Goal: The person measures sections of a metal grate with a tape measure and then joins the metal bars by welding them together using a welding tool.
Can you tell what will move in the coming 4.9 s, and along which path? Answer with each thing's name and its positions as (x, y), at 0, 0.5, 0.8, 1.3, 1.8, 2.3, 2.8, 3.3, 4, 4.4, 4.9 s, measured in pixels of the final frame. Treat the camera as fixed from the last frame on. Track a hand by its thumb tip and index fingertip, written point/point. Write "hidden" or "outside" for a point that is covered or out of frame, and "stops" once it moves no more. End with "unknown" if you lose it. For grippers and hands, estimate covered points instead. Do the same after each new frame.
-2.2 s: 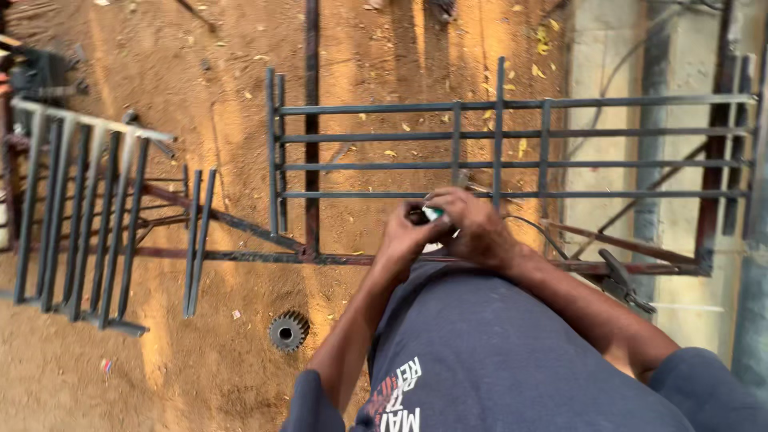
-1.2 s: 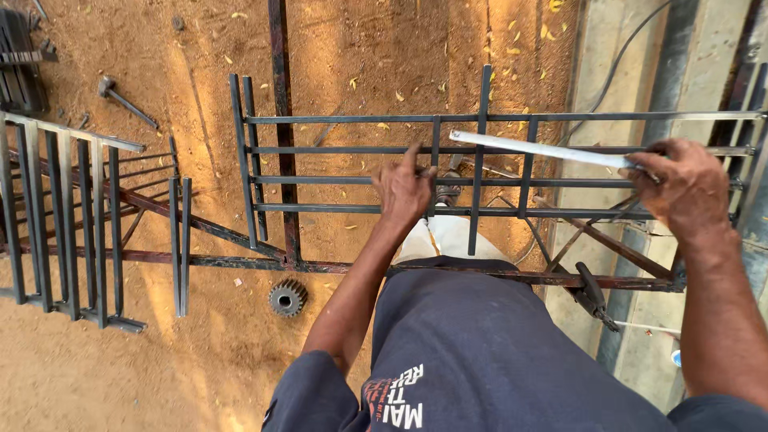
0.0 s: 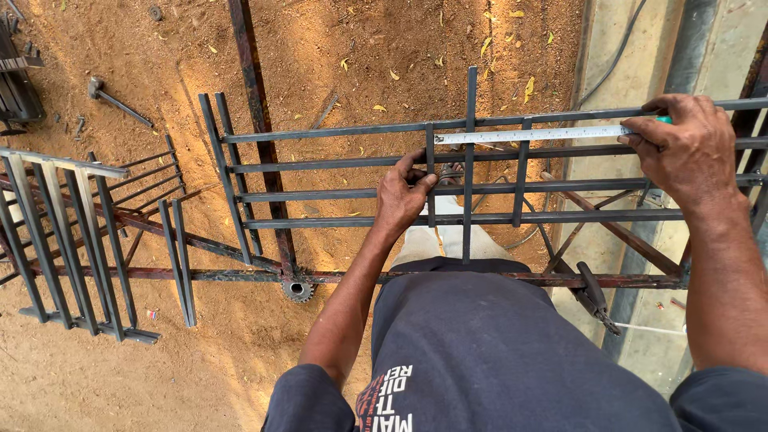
white and green tape measure: (658, 127) (660, 123) (674, 128) (645, 213) (638, 224) (640, 220) (637, 217) (637, 217) (640, 217) (641, 218) (656, 187)
short square metal bar: (431, 175) (434, 171) (441, 169) (435, 177) (442, 179) stops
left hand: (433, 179)/(423, 150) (436, 176)/(428, 148) (442, 174)/(434, 145) (436, 184)/(427, 154) (444, 184)/(436, 157) stops
right hand: (630, 143)/(633, 131) (637, 140)/(636, 131) (642, 144)/(648, 137) (629, 224)/(623, 218) (621, 240)/(615, 228) (619, 235)/(618, 225) (616, 234)/(617, 224) (618, 237)/(615, 223) (618, 237)/(617, 223) (622, 238)/(619, 224) (631, 196)/(633, 193)

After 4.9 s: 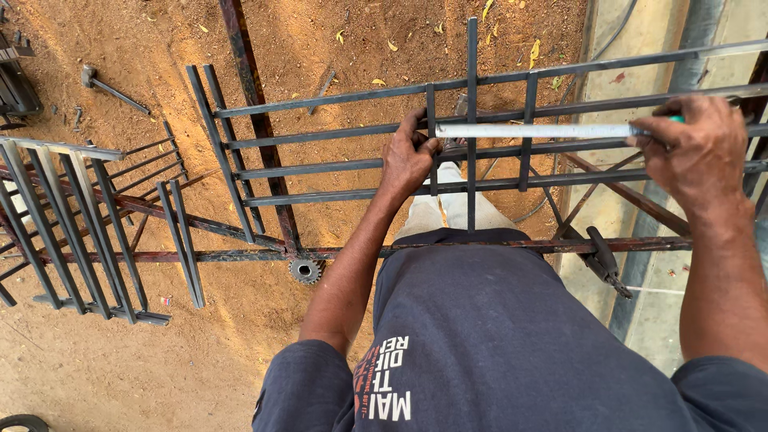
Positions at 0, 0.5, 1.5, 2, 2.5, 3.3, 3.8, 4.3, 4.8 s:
white and green tape measure: (668, 126) (676, 72) (664, 67) (662, 62) (651, 152) (617, 185) (615, 182) (626, 196) (435, 258)
short square metal bar: (432, 139) (426, 143) (426, 144) (425, 143) (423, 148) (420, 153) (419, 153) (421, 156) (422, 162)
left hand: (437, 143)/(424, 111) (428, 147)/(421, 120) (428, 147)/(418, 120) (427, 148)/(418, 119) (425, 154)/(415, 126) (421, 158)/(414, 131) (419, 158)/(413, 130) (424, 159)/(408, 124) (402, 239)/(395, 205)
right hand: (641, 140)/(643, 135) (648, 96)/(649, 80) (647, 86)/(643, 74) (644, 78)/(635, 66) (631, 160)/(627, 154) (599, 200)/(598, 190) (598, 196)/(596, 189) (609, 196)/(615, 178) (448, 244)/(448, 221)

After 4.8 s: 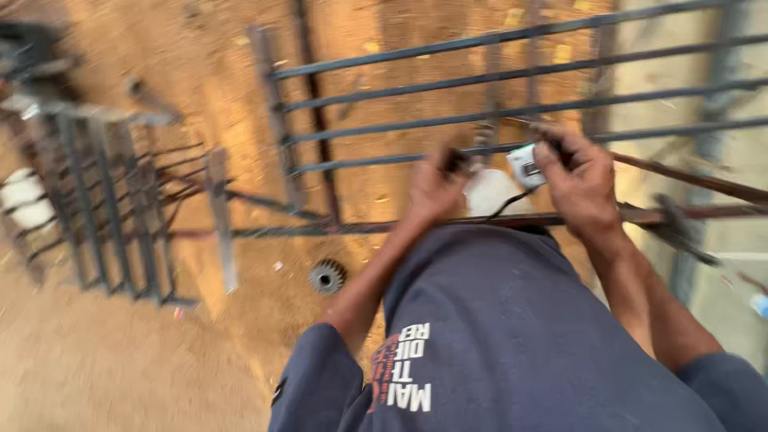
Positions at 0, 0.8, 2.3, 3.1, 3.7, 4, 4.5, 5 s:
white and green tape measure: (526, 166) (326, 225) (318, 227) stops
short square metal bar: (493, 84) (493, 84) (486, 98) (483, 100) (481, 100) stops
left hand: (476, 167)/(467, 132) (316, 226)/(309, 217) (490, 45)/(487, 38) (485, 46)/(484, 42) (477, 82)/(460, 53) (480, 91)/(468, 72) (484, 92)/(477, 79) (482, 100)/(474, 81)
right hand: (539, 151)/(536, 129) (445, 215)/(445, 195) (491, 159)/(483, 150) (490, 160)/(484, 151) (489, 161)/(482, 150) (487, 160)/(483, 149) (487, 162)/(483, 150) (486, 158)/(479, 146)

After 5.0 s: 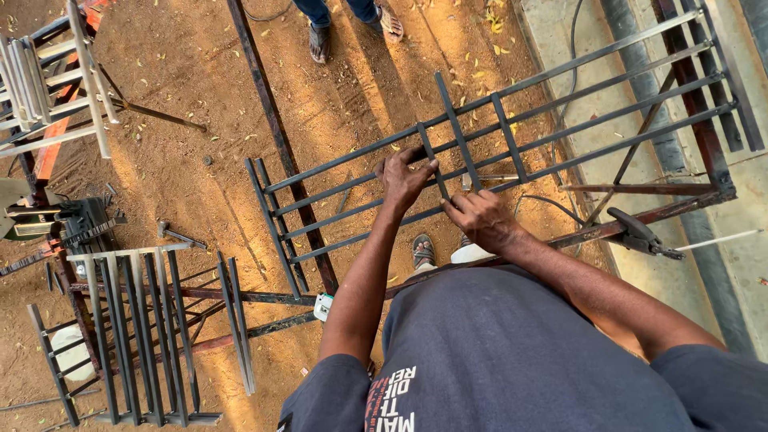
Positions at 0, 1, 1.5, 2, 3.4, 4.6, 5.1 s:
black welding electrode holder: (638, 235) (644, 236) (605, 214) (481, 161) (464, 165) stops
right hand: (452, 208)/(444, 199) (628, 205)/(659, 227) (578, 219)/(610, 177) (450, 187)/(493, 138) (441, 200)/(482, 144) (449, 199)/(489, 140) (443, 197)/(484, 143)

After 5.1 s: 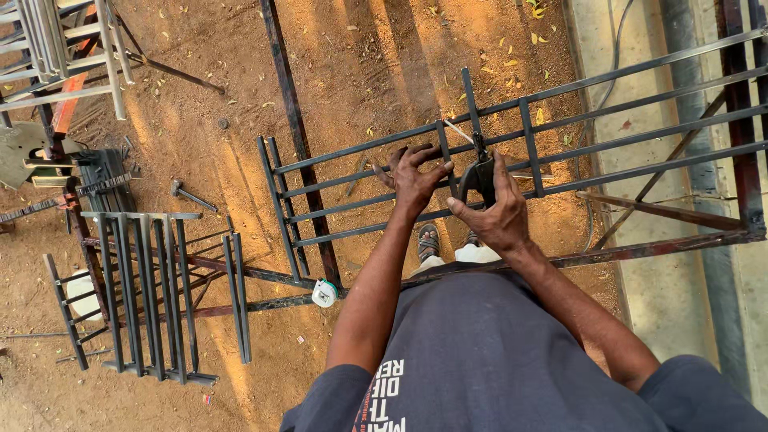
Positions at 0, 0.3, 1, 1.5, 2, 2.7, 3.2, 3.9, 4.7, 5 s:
black welding electrode holder: (479, 176) (473, 177) (456, 180) (455, 177) (481, 180) (433, 304) (414, 300) stops
short square metal bar: (448, 163) (444, 165) (432, 167) (431, 165) (437, 168) (432, 173) (430, 176) (430, 176) (428, 175) (426, 170)
left hand: (453, 166)/(439, 151) (452, 165)/(441, 152) (439, 171)/(428, 159) (438, 169)/(426, 155) (443, 165)/(428, 153) (440, 170)/(430, 156) (440, 168)/(430, 155) (440, 169)/(431, 159) (436, 161)/(426, 149) (432, 158)/(426, 145)
right hand: (449, 203)/(499, 151) (446, 203)/(492, 152) (433, 205)/(475, 156) (432, 204)/(474, 155) (448, 200)/(491, 157) (448, 307)/(454, 276) (436, 299)/(441, 272) stops

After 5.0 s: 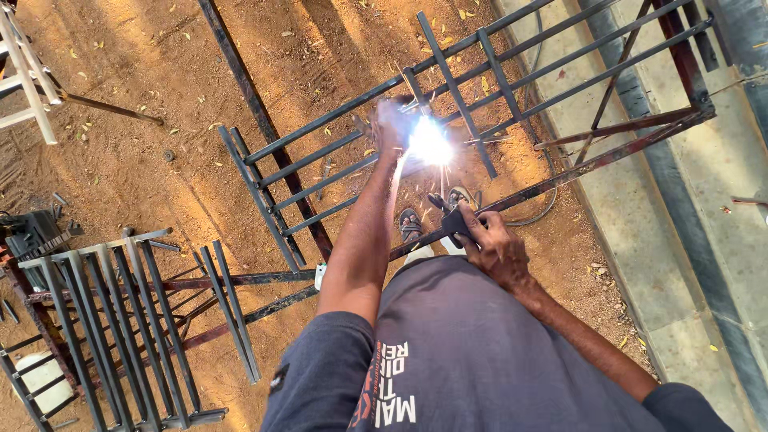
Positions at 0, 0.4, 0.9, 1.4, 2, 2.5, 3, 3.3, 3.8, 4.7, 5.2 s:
white and green tape measure: (319, 276) (319, 276) (319, 276) (319, 276) (319, 276) (319, 276) (319, 276) (329, 265) (346, 246) (599, 79) (585, 61)
black welding electrode holder: (456, 221) (455, 221) (450, 221) (451, 224) (505, 225) (664, 147) (662, 148) (656, 146) stops
left hand: (423, 99)/(413, 90) (420, 102)/(408, 90) (426, 102)/(409, 89) (425, 102)/(411, 92) (426, 102)/(414, 93) (412, 114)/(403, 101) (407, 128)/(382, 117) (362, 243)/(313, 252) (363, 239)/(338, 243) (414, 175)/(403, 178) (402, 212)/(396, 217)
right hand: (458, 241)/(462, 204) (458, 242)/(459, 205) (449, 241)/(454, 207) (444, 240)/(450, 205) (498, 236)/(512, 202) (627, 147)/(700, 124) (629, 144)/(662, 135) (612, 168)/(641, 150) (474, 195)/(468, 176) (584, 97)/(578, 87) (573, 84)/(567, 73)

